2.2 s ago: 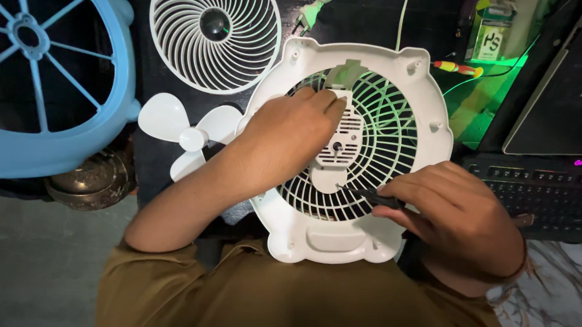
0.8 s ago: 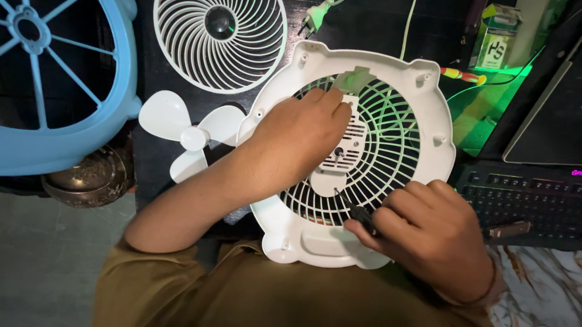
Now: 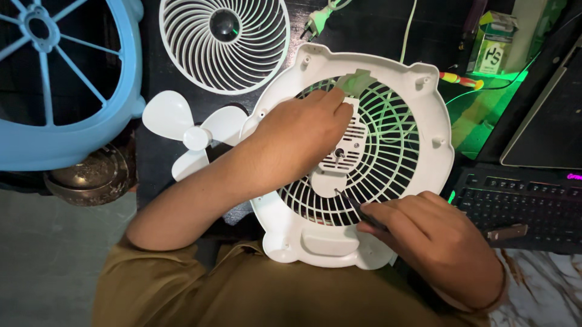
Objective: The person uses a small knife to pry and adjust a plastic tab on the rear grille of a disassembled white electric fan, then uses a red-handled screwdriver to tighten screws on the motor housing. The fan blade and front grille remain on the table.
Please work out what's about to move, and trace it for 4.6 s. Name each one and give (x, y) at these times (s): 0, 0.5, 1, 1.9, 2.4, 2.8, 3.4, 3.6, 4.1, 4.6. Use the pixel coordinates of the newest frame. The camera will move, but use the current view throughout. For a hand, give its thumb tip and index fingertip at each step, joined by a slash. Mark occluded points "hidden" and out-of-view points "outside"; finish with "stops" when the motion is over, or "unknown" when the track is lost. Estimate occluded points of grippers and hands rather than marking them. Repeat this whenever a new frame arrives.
small black screwdriver: (367, 216) (358, 200) (352, 196) (356, 195) (351, 196) (459, 165) (409, 137) (404, 139) (458, 170) (373, 155)
left hand: (322, 135)/(335, 120) (321, 137)/(335, 118) (322, 135)/(334, 120) (319, 137)/(334, 123) (319, 136)/(331, 123) (318, 171)/(358, 102) (328, 175)/(341, 121) (325, 173)/(339, 118) (322, 117)/(359, 75) (314, 78)/(299, 51)
right hand: (365, 234)/(367, 209) (363, 225)/(366, 202) (365, 229)/(356, 202) (356, 217)/(355, 188) (339, 211)/(354, 188) (438, 156)/(461, 160) (388, 134)/(410, 122) (386, 136)/(405, 122) (422, 150)/(440, 134) (370, 159)/(367, 121)

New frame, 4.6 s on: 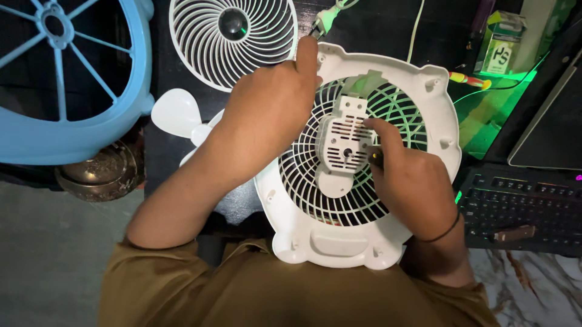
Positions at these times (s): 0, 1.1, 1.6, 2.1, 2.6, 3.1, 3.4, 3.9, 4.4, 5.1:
white fan rear grille with motor housing: (353, 153) (351, 154) (358, 151) (357, 152) (357, 152) (357, 152) (356, 154) (356, 156) (385, 156) (371, 178)
small black screwdriver: (376, 157) (508, 33) (427, 55) (443, 62) (414, 57) (414, 57) (414, 57) (414, 57) hidden hidden
left hand: (318, 81)/(303, 54) (299, 81)/(285, 70) (296, 74)/(275, 74) (221, 17)/(219, 0) (286, 72)/(259, 66) (289, 97)/(274, 86) (267, 115)/(257, 97) (276, 180)/(287, 147) (269, 147)/(302, 122) (284, 181)/(301, 157)
right hand: (372, 161)/(370, 123) (483, 47)/(508, 18) (417, 71)/(425, 46) (429, 72)/(441, 47) (552, 57)/(556, 50) (466, 141)/(488, 113) (442, 158)/(446, 135) (434, 172)/(423, 150) (510, 155)/(489, 131) (474, 180)/(457, 152)

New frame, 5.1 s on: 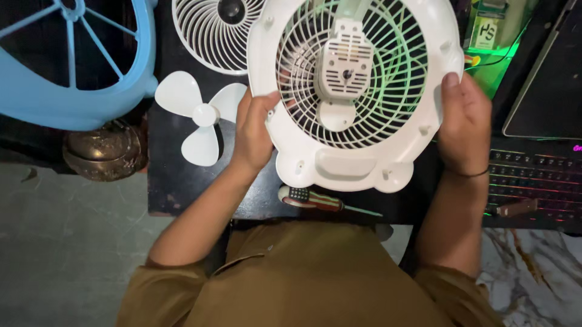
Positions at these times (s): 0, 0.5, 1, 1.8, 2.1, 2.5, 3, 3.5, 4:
white fan rear grille with motor housing: (353, 74) (347, 77) (345, 67) (353, 62) stops
red stars-and-stripes screwdriver: (316, 199) (308, 201) (314, 242) (403, 69) (400, 65) (383, 70) (376, 77) (378, 80) (374, 89)
left hand: (271, 96)/(287, 76) (266, 105)/(277, 79) (265, 100)/(277, 74) (249, 68)/(241, 29) (325, 2)/outside (351, 33)/(373, 4) (346, 37)/(368, 9) (350, 36)/(371, 9) (352, 47)/(364, 15)
right hand: (452, 77)/(434, 63) (316, 230)/(294, 206) (341, 244)/(304, 208) (388, 43)/outside (383, 40)/outside (376, 43)/outside (372, 39)/outside (376, 42)/outside (384, 46)/outside

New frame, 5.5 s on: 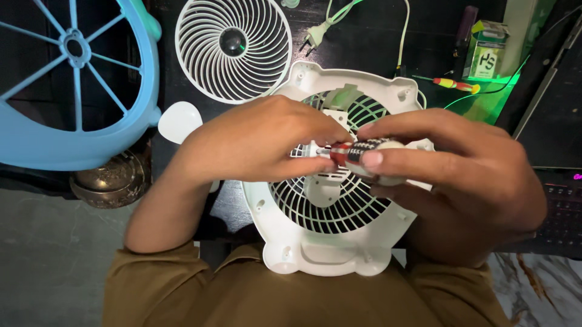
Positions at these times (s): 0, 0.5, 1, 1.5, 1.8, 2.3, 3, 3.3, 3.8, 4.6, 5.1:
red stars-and-stripes screwdriver: (358, 155) (363, 148) (366, 153) (363, 158) (369, 151) (369, 160) (356, 164) (362, 163) (356, 176) (353, 169) (361, 164)
left hand: (325, 168)/(342, 143) (343, 167)/(365, 133) (350, 175)/(380, 126) (347, 178)/(376, 131) (345, 166)/(371, 128) (342, 176)/(377, 137) (331, 176)/(367, 146) (335, 178)/(372, 135) (330, 182)/(362, 156) (328, 179)/(370, 142) (337, 174)/(364, 145)
right hand: (374, 185)/(374, 149) (387, 185)/(388, 136) (363, 184)/(398, 124) (370, 193)/(395, 140) (365, 193)/(409, 117) (361, 196)/(407, 132) (366, 194)/(373, 151) (360, 196)/(403, 136) (368, 212)/(367, 165) (357, 200)/(366, 149) (354, 201)/(385, 140)

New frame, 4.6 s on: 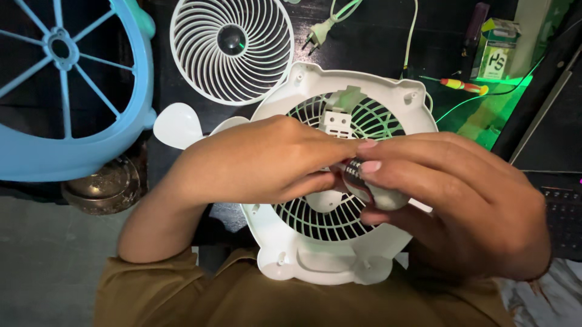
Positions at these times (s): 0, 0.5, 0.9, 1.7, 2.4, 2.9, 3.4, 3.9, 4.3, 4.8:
red stars-and-stripes screwdriver: (356, 176) (364, 171) (426, 184) (418, 176) (407, 187) (406, 186) (417, 180) stops
left hand: (329, 185)/(374, 146) (339, 180)/(368, 150) (378, 187)/(401, 158) (377, 177)/(402, 148) (374, 186)/(383, 157) (372, 188)/(382, 159) (381, 189)/(400, 152) (384, 183)/(395, 161) (387, 189)/(409, 155) (386, 187)/(409, 153)
right hand: (360, 210)/(370, 161) (356, 210)/(390, 149) (428, 229)/(466, 163) (409, 215)/(448, 149) (412, 221)/(423, 169) (411, 223)/(418, 176) (395, 211)/(454, 138) (431, 228)/(438, 169) (403, 227)/(467, 160) (429, 221)/(456, 172)

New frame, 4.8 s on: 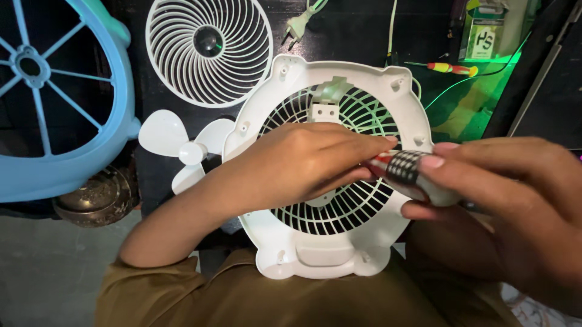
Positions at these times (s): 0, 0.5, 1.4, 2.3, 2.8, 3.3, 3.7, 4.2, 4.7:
red stars-and-stripes screwdriver: (404, 169) (394, 179) (389, 184) (395, 181) (391, 175) (401, 167) (395, 173) (391, 183) (395, 179)
left hand: (371, 180)/(391, 144) (368, 182)/(385, 151) (370, 185)/(392, 150) (368, 183)/(396, 147) (369, 182)/(390, 149) (369, 186)/(402, 137) (370, 183)/(398, 143) (369, 185)/(391, 148) (370, 184)/(399, 147)
right hand: (416, 212)/(437, 161) (391, 233)/(430, 156) (409, 225)/(396, 168) (398, 223)/(405, 164) (412, 227)/(406, 162) (400, 211)/(439, 142) (424, 216)/(415, 167) (410, 226)/(415, 162) (401, 225)/(417, 158)

